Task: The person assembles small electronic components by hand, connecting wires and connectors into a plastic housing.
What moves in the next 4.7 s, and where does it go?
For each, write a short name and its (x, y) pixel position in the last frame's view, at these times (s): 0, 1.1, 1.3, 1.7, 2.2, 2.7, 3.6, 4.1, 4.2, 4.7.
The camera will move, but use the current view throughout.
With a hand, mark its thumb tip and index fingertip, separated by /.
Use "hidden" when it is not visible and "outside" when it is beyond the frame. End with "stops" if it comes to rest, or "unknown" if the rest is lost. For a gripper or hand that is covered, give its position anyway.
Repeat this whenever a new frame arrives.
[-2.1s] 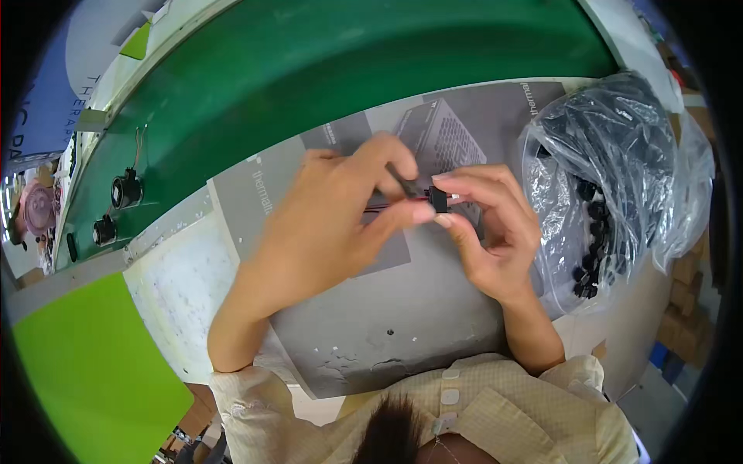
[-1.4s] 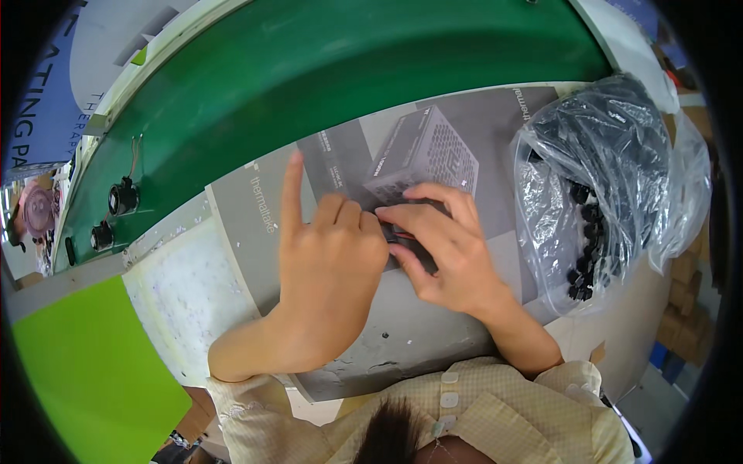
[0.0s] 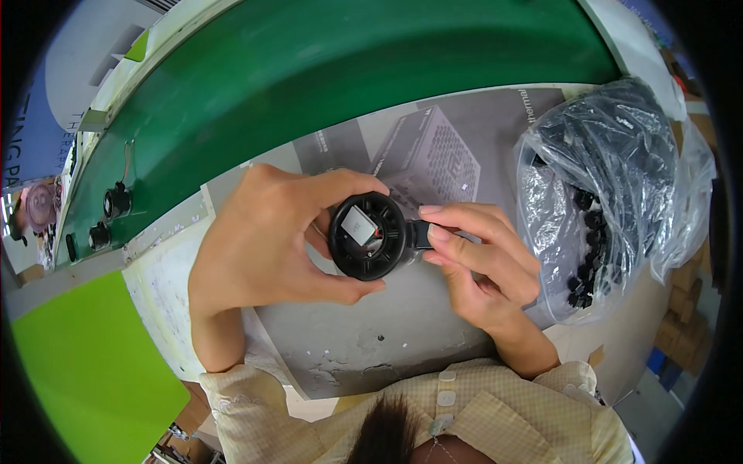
round black fan housing with wires: (367, 237) (395, 208) (185, 133) (140, 171) (126, 194) stops
round black fan housing with wires: hidden hidden hidden hidden hidden hidden (304, 327) (328, 282) stops
small black plastic connector block: (421, 235) (450, 198) (214, 83) (153, 151) (132, 177) stops
small black plastic connector block: hidden hidden hidden hidden hidden (517, 195) (420, 206) (440, 171) (441, 168) (437, 187)
left hand: (370, 284)/(383, 198) (404, 255)/(399, 157) (201, 182)/(174, 108) (160, 179)/(135, 156) (449, 0)/outside (507, 3)/outside (356, 259)/(345, 247) (394, 189)/(398, 199) (400, 184)/(405, 193) (399, 208)/(404, 204)
right hand: (423, 247)/(429, 232) (474, 209)/(481, 174) (533, 196)/(542, 170) (531, 205)/(547, 174) (526, 192)/(535, 170) (516, 210)/(518, 185) (422, 222)/(417, 188) (441, 190)/(435, 140) (442, 189)/(439, 138) (440, 198)/(433, 171)

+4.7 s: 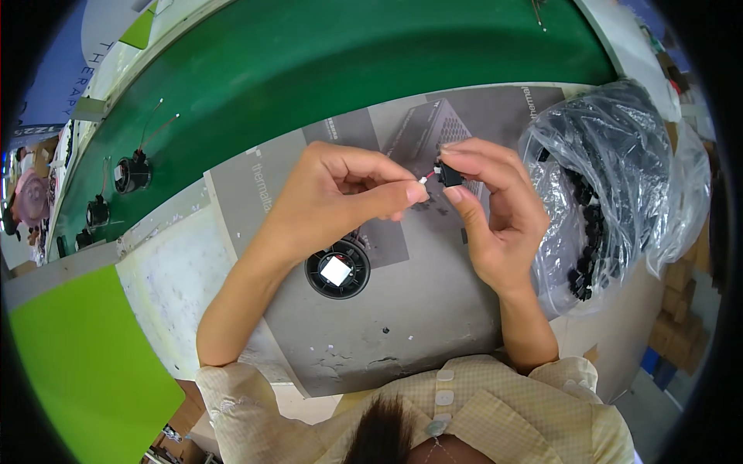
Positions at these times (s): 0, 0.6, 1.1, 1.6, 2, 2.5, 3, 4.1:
round black fan housing with wires: (337, 268) (337, 268) (337, 268) (337, 268) (337, 268) (337, 268) (337, 268) (353, 228)
small black plastic connector block: (450, 173) (445, 184) (437, 184) (431, 189) (426, 207) (431, 193) (422, 208) (399, 216)
left hand: (412, 193)/(416, 191) (409, 203)/(411, 208) (402, 188)/(407, 195) (405, 189)/(405, 199) (414, 208)/(406, 226) (392, 212)/(381, 185) (396, 218)/(398, 201) (364, 264)/(357, 197)
right hand: (452, 185)/(448, 157) (452, 195)/(442, 165) (442, 200)/(439, 162) (435, 204)/(434, 169) (430, 219)/(425, 190) (434, 214)/(436, 166) (436, 220)/(417, 179) (414, 233)/(401, 198)

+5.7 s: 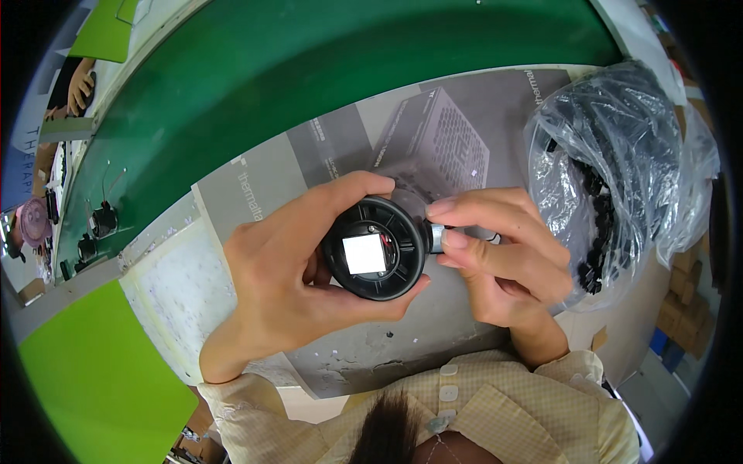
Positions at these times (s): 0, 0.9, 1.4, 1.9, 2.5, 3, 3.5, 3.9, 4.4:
round black fan housing with wires: (373, 248) (131, 152) (127, 189) stops
round black fan housing with wires: hidden hidden hidden hidden (321, 299) (295, 265) stops
small black plastic connector block: (435, 238) (152, 126) (141, 148) (131, 171) stops
small black plastic connector block: hidden hidden (536, 173) (563, 226) (589, 239) (499, 238) (489, 196) (478, 206) (484, 217)
left hand: (398, 273)/(376, 186) (161, 147)/(131, 135) (240, 25)/(209, 15) outside (319, 295)/(285, 252) (369, 225)/(367, 221) (427, 212)/(432, 205) (435, 231)/(440, 221) (440, 233)/(436, 226)
right hand: (440, 245)/(441, 237) (558, 193)/(575, 148) (540, 187)/(544, 160) (560, 233)/(567, 213) (597, 272)/(591, 190) (494, 264)/(492, 212) (491, 203)/(478, 173) (476, 223)/(469, 184) (485, 227)/(476, 189)

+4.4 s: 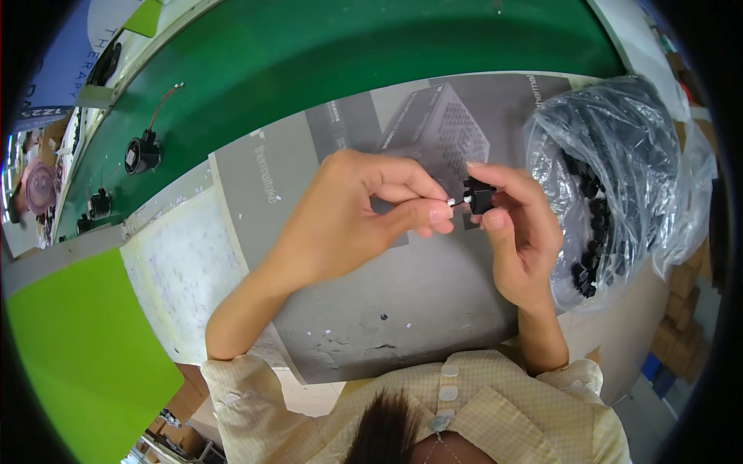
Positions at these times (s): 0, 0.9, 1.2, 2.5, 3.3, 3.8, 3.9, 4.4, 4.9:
round black fan housing with wires: (300, 225) (300, 225) (300, 225) (361, 240) (372, 232) (370, 246) (376, 248) (194, 99) (151, 114)
small black plastic connector block: (479, 196) (455, 206) (457, 206) (387, 233) (437, 214) (429, 228) (432, 227) (213, 75) hidden
left hand: (439, 209)/(435, 204) (436, 218)/(430, 212) (440, 219)/(431, 206) (346, 255)/(365, 193) (404, 286)/(401, 190) (403, 275)/(407, 190) (407, 271)/(413, 192) (223, 122)/(200, 79) (210, 60)/(187, 41)
right hand: (481, 205)/(473, 170) (455, 222)/(452, 192) (453, 222)/(450, 192) (405, 246)/(401, 219) (438, 237)/(451, 208) (441, 238)/(447, 224) (440, 236)/(446, 220) (551, 187)/(562, 145) (540, 175)/(548, 155)

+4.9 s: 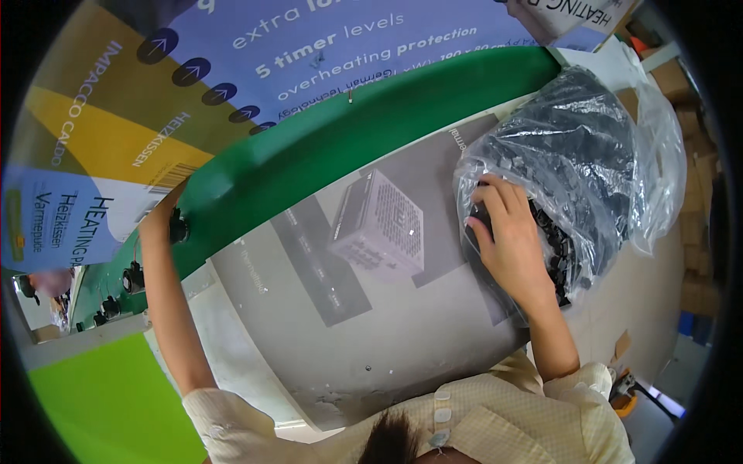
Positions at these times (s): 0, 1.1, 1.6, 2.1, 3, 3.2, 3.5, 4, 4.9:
small black plastic connector block: (478, 212) (416, 277) (384, 234) (392, 228) (380, 246) (377, 247) (376, 250) (376, 251) (360, 268)
left hand: (195, 168)/(172, 150) (310, 299)/(264, 300) (325, 266)/(329, 251) (346, 252)/(346, 248) (355, 263)/(355, 257) (355, 262)/(354, 256) (353, 263)/(358, 258) (360, 264)/(361, 261) (336, 301)/(335, 282)
right hand: (484, 219)/(485, 201) (417, 291)/(406, 265) (382, 252)/(377, 217) (388, 244)/(382, 212) (375, 260)/(366, 233) (375, 259)/(366, 234) (375, 260)/(365, 239) (375, 264)/(364, 244) (369, 279)/(361, 255)

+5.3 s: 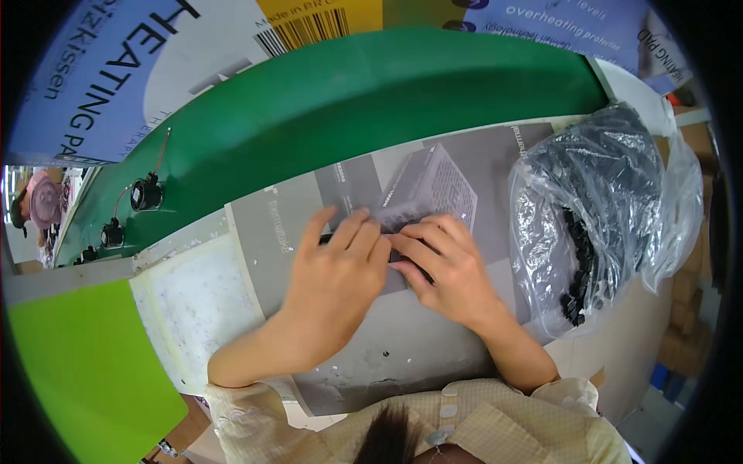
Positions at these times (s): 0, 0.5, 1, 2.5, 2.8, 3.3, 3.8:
round black fan housing with wires: (329, 241) (357, 266) (365, 255) (390, 244) (377, 223) (313, 160) (216, 124)
small black plastic connector block: (392, 252) (391, 259) (412, 246) (439, 240) (420, 217) (337, 141) (234, 105)
left hand: (347, 274)/(366, 244) (343, 290)/(371, 242) (361, 287)/(377, 220) (379, 259)/(417, 199) (377, 248)/(391, 183) (330, 185)/(315, 126) (237, 135)/(210, 104)
right hand: (403, 266)/(394, 241) (395, 270)/(394, 242) (407, 263)/(413, 234) (433, 253)/(456, 209) (443, 246)/(466, 200) (501, 313)/(507, 293) (551, 332)/(558, 313)

